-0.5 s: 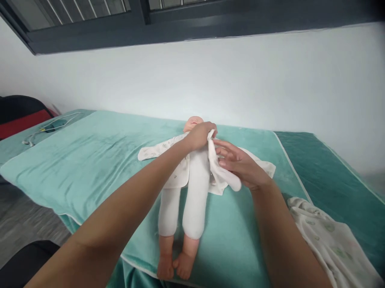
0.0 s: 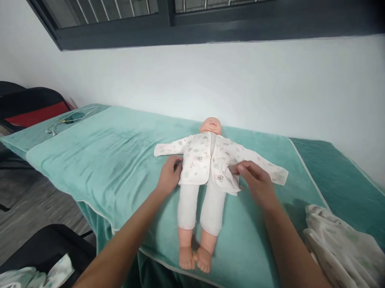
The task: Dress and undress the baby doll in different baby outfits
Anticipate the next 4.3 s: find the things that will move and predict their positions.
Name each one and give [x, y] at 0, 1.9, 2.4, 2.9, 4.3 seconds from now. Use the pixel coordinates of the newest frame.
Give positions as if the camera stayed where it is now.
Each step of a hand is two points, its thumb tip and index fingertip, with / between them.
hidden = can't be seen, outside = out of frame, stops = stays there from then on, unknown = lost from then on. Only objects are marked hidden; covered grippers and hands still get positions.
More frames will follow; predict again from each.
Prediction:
baby doll: [205, 174] [205, 174] [205, 174] [205, 174] [208, 167]
white patterned baby shirt: [211, 162] [211, 163] [213, 162] [213, 162] [213, 154]
white patterned baby pants: [344, 250] [344, 250] [333, 245] hidden [308, 227]
right hand: [241, 168]/[237, 172] [237, 204]/[234, 197] [312, 254]/[319, 239] unknown

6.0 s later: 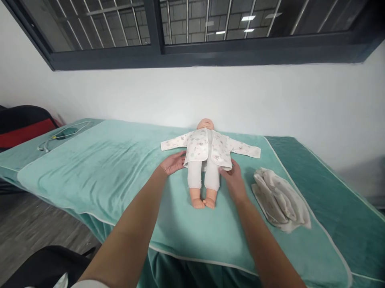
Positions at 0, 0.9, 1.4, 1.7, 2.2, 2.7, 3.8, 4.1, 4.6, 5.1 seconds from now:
white patterned baby pants: [281, 200] [249, 190] [229, 184] [197, 187] [198, 179] [188, 191] [182, 209] [182, 207] [187, 202] [194, 198]
left hand: [185, 153]/[191, 151] [182, 158]/[183, 153] [174, 180]/[174, 177] [191, 184]/[192, 166] [206, 195]/[204, 175] [185, 164]/[181, 145] [197, 178]/[190, 172] [189, 160]/[190, 155] [192, 157]/[207, 160] [194, 171]/[196, 173]

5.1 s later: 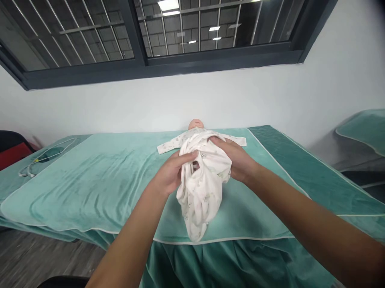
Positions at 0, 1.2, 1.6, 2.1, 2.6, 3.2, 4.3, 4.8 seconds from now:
white patterned baby pants: [202, 180] [206, 185] [206, 198] [209, 198] [207, 179] [200, 171] [201, 172] [202, 169]
left hand: [200, 154]/[201, 157] [212, 170]/[213, 164] [212, 178]/[212, 177] [220, 177]/[219, 180] [213, 163]/[211, 158] [199, 153]/[197, 151] [194, 157]/[194, 153] [198, 158]/[198, 155]
right hand: [208, 138]/[198, 142] [211, 152]/[202, 150] [216, 181]/[213, 176] [221, 179]/[217, 175] [223, 160]/[221, 157] [211, 157]/[208, 151] [198, 158]/[193, 157] [200, 155]/[198, 152]

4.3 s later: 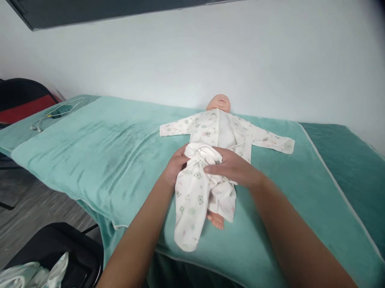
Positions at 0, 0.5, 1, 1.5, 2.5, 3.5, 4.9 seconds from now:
white patterned baby pants: [200, 188] [204, 183] [205, 185] [202, 184] [219, 208] [212, 215] [205, 188]
left hand: [198, 159]/[199, 152] [202, 166]/[205, 155] [200, 160]/[203, 157] [200, 160]/[199, 158] [215, 216]/[207, 209] [189, 220]/[187, 204] [182, 166]/[181, 161]
right hand: [202, 167]/[196, 158] [208, 159]/[205, 151] [203, 158]/[200, 156] [200, 169]/[194, 159] [212, 184]/[206, 182] [209, 194]/[213, 189] [206, 176]/[205, 179]

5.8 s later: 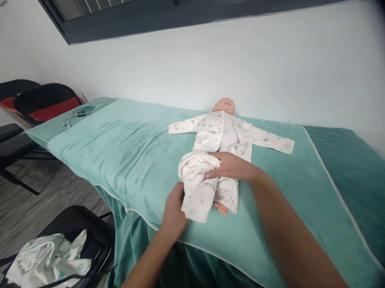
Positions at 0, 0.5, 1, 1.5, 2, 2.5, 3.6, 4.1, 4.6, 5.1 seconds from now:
white patterned baby pants: [206, 183] [206, 179] [210, 176] [210, 176] [209, 178] [209, 177] [208, 178] [209, 176] [208, 178] [208, 181]
left hand: [200, 199]/[194, 194] [188, 168]/[190, 168] [189, 165]/[189, 163] [200, 208]/[196, 190] [193, 196]/[199, 192] [187, 180]/[187, 185] [185, 176]/[184, 179] [189, 182]/[187, 180] [185, 175]/[182, 173] [206, 151]/[203, 144]
right hand: [205, 176]/[199, 164] [209, 167]/[204, 166] [211, 158]/[212, 161] [211, 158]/[209, 160] [207, 161]/[203, 160] [206, 159]/[205, 161] [201, 174]/[200, 168] [208, 159]/[209, 163] [202, 159]/[207, 165] [225, 148]/[236, 151]

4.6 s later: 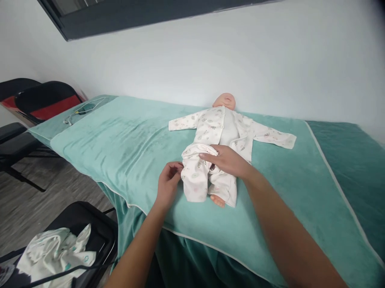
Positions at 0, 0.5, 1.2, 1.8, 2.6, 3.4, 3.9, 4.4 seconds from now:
white patterned baby pants: [208, 174] [208, 176] [208, 176] [208, 176] [208, 176] [210, 171] [209, 165] [208, 164]
left hand: [185, 171]/[183, 169] [206, 146]/[203, 140] [197, 140]/[205, 131] [172, 130]/[174, 139] [176, 137]/[177, 132] [191, 162]/[191, 160] [193, 132]/[189, 133] [197, 134]/[197, 132]
right hand: [202, 155]/[207, 161] [225, 144]/[236, 146] [226, 144]/[227, 144] [239, 135]/[241, 144] [242, 153]/[244, 157] [235, 141]/[241, 142] [233, 141]/[238, 148] [232, 149]/[234, 149]

